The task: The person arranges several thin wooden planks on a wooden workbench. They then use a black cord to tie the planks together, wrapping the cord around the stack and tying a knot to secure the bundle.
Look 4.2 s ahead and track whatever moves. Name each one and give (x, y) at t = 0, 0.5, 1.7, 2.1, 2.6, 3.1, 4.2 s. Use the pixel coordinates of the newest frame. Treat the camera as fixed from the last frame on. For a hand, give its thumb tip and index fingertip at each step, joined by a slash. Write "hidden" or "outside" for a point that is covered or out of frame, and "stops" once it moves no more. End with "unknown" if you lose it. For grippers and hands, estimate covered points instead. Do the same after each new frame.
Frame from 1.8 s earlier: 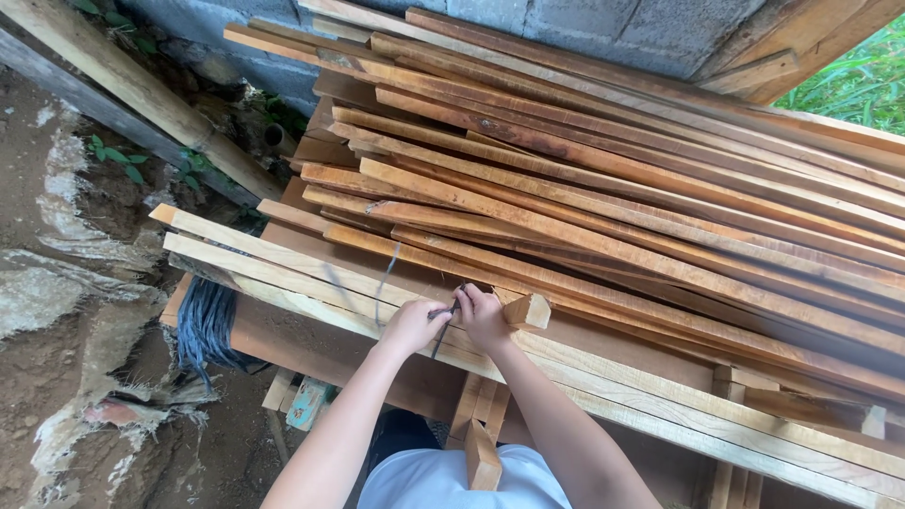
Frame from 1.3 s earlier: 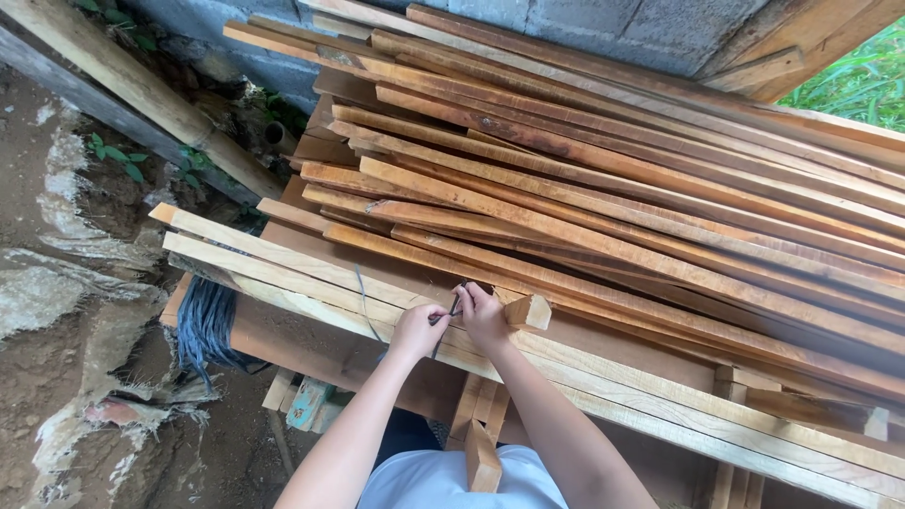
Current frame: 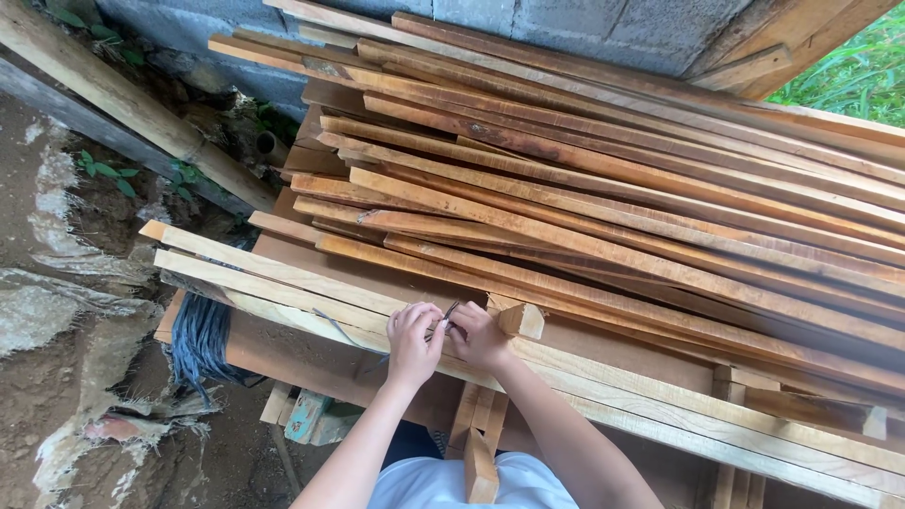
left hand: (444, 324)/(444, 323) (451, 307)/(453, 305) (446, 317)/(448, 319) (449, 319)/(449, 322) (442, 314)/(441, 315) (444, 315)/(445, 319) (451, 341)/(456, 359)
right hand: (447, 328)/(452, 331) (447, 319)/(453, 331) (459, 307)/(464, 301) (455, 319)/(451, 320) (453, 325)/(444, 318) (449, 310)/(440, 308) (451, 301)/(447, 295)

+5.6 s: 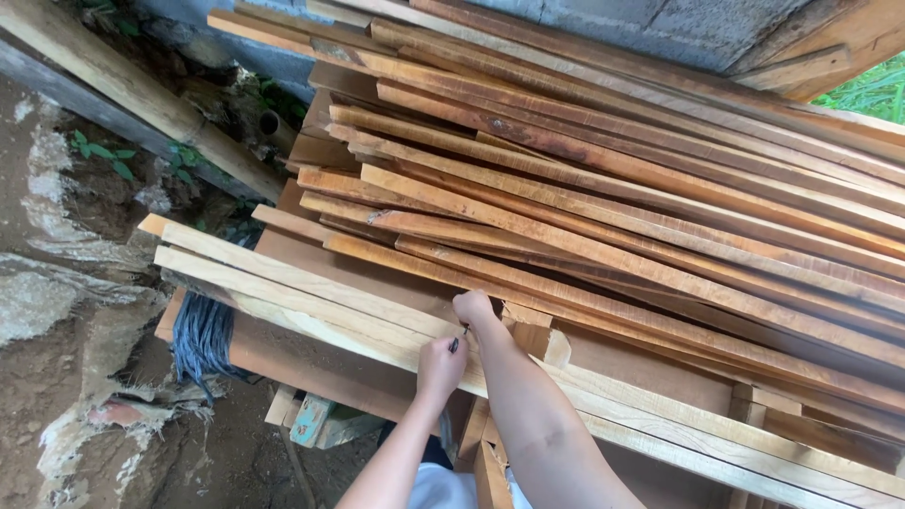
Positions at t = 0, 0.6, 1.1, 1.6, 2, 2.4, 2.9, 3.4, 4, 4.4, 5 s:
black cord: (462, 332) (461, 330) (467, 327) (463, 329) (461, 328) (466, 325) (469, 323) (470, 326) (468, 323) (475, 318) (474, 317)
left hand: (464, 337)/(460, 363) (464, 334)/(468, 351) (468, 338)/(469, 354) (467, 336)/(470, 354) (465, 335)/(469, 356) (470, 335)/(474, 357) (469, 335)/(473, 355) (469, 344)/(473, 358) (418, 264)/(408, 289) (477, 245)/(471, 236) (463, 320)/(459, 321)
right hand: (468, 316)/(465, 314) (455, 299)/(455, 312) (469, 306)/(458, 316) (462, 310)/(463, 314) (467, 319)/(454, 313) (465, 295)/(457, 307) (468, 309)/(463, 316) (473, 304)/(469, 314) (466, 302)/(465, 313) (471, 312)/(466, 320) (478, 304)/(470, 314)

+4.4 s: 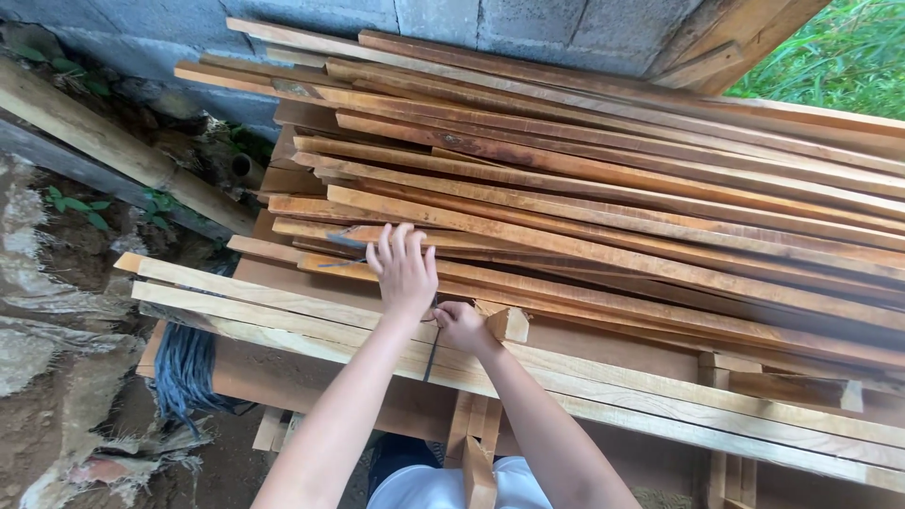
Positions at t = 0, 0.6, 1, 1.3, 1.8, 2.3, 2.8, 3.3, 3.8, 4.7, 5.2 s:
left hand: (430, 246)/(423, 238) (429, 322)/(427, 324) (430, 318)/(428, 320) (432, 317)/(430, 318) (430, 313)/(430, 314) (431, 316)/(431, 315) (412, 299)/(421, 310) (438, 283)/(434, 288) (425, 278)/(421, 281) (434, 270)/(436, 277) (444, 317)/(437, 318)
right hand: (435, 313)/(432, 321) (441, 304)/(435, 315) (438, 315)/(438, 308) (438, 321)/(429, 311) (445, 326)/(439, 321) (445, 321)/(432, 311) (447, 336)/(443, 335) (443, 332)/(450, 339) (446, 337)/(450, 343) (444, 314)/(451, 296) (440, 286)/(434, 292)

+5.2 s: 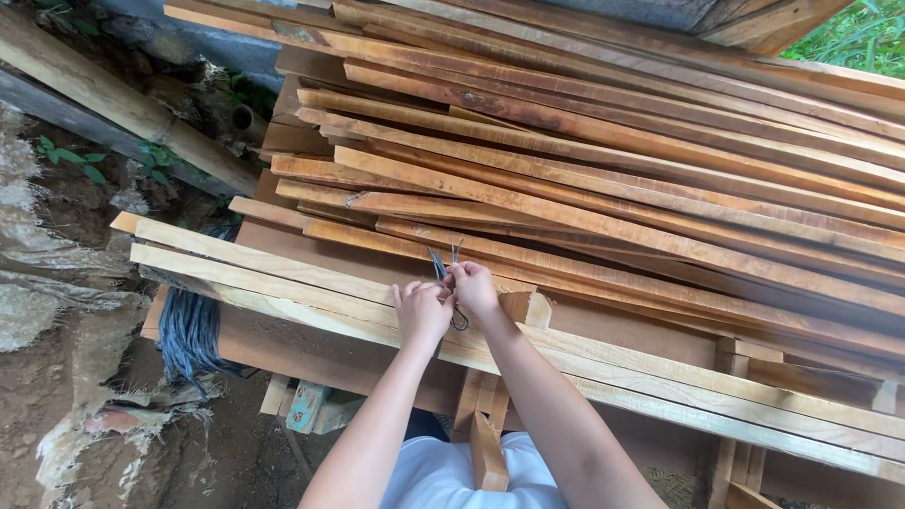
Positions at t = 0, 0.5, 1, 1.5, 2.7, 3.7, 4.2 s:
black cord: (452, 294) (446, 295) (441, 309) stops
black cord: hidden hidden hidden hidden (209, 337) (378, 363) (534, 410)
left hand: (457, 299)/(449, 299) (447, 303)/(445, 295) (432, 346)/(427, 313) (355, 368)/(353, 345) (184, 349)/(194, 336) (304, 336)/(324, 338) (538, 402)/(552, 417)
right hand: (453, 266)/(446, 272) (445, 261)/(447, 255) (434, 339)/(450, 295) (364, 327)/(375, 295) (229, 323)/(249, 313) (410, 382)/(429, 379) (545, 421)/(538, 439)

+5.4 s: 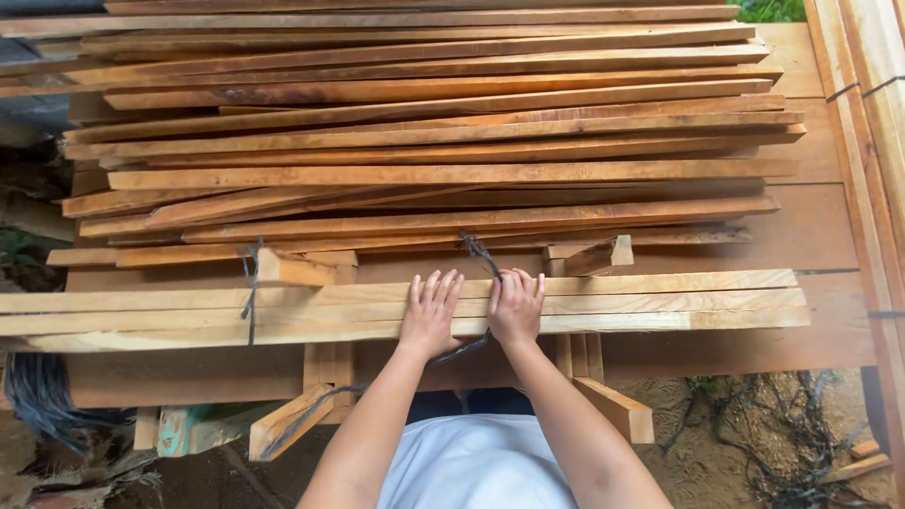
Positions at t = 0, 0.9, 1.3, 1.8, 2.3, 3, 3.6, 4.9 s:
black cord: (474, 339) (466, 308) (453, 329) (416, 357) (462, 336) (462, 348) (455, 337) (439, 282)
left hand: (457, 342)/(459, 275) (470, 292)/(483, 308) (408, 276)/(424, 279) (412, 389)/(387, 390) (457, 344)/(464, 359) (450, 348)/(454, 376) (461, 402)/(467, 414) (494, 299)/(474, 305)
right hand: (494, 280)/(498, 282) (489, 271)/(483, 269) (486, 344)/(482, 354) (470, 367)/(472, 376) (482, 359)/(480, 357) (509, 297)/(493, 291) (451, 347)/(449, 353) (501, 334)/(501, 331)

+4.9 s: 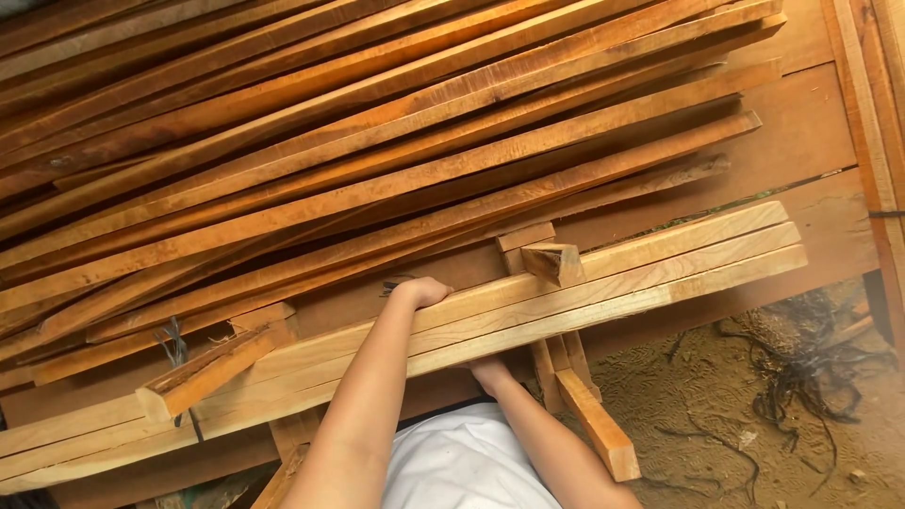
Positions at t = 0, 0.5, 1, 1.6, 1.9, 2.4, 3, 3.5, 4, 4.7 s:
black cord: (393, 287) (401, 270) (456, 258) (471, 247) (467, 259) (455, 270) (453, 310) (463, 319) (450, 307) (467, 297)
left hand: (457, 294)/(439, 299) (462, 282)/(447, 287) (477, 266)/(474, 274) (462, 260)/(443, 268) (481, 284)/(467, 293) (470, 197)/(460, 213) (456, 224)/(461, 266) (468, 262)/(477, 296) (426, 227)/(442, 263) (424, 246)/(450, 273)
right hand: (473, 330)/(474, 321) (483, 327)/(479, 326) (472, 329)/(467, 338) (471, 350)/(477, 373) (469, 341)/(461, 358) (466, 350)/(474, 364) (484, 406)/(482, 420) (469, 259)/(460, 282) (454, 333)/(455, 341) (460, 279)/(446, 287)

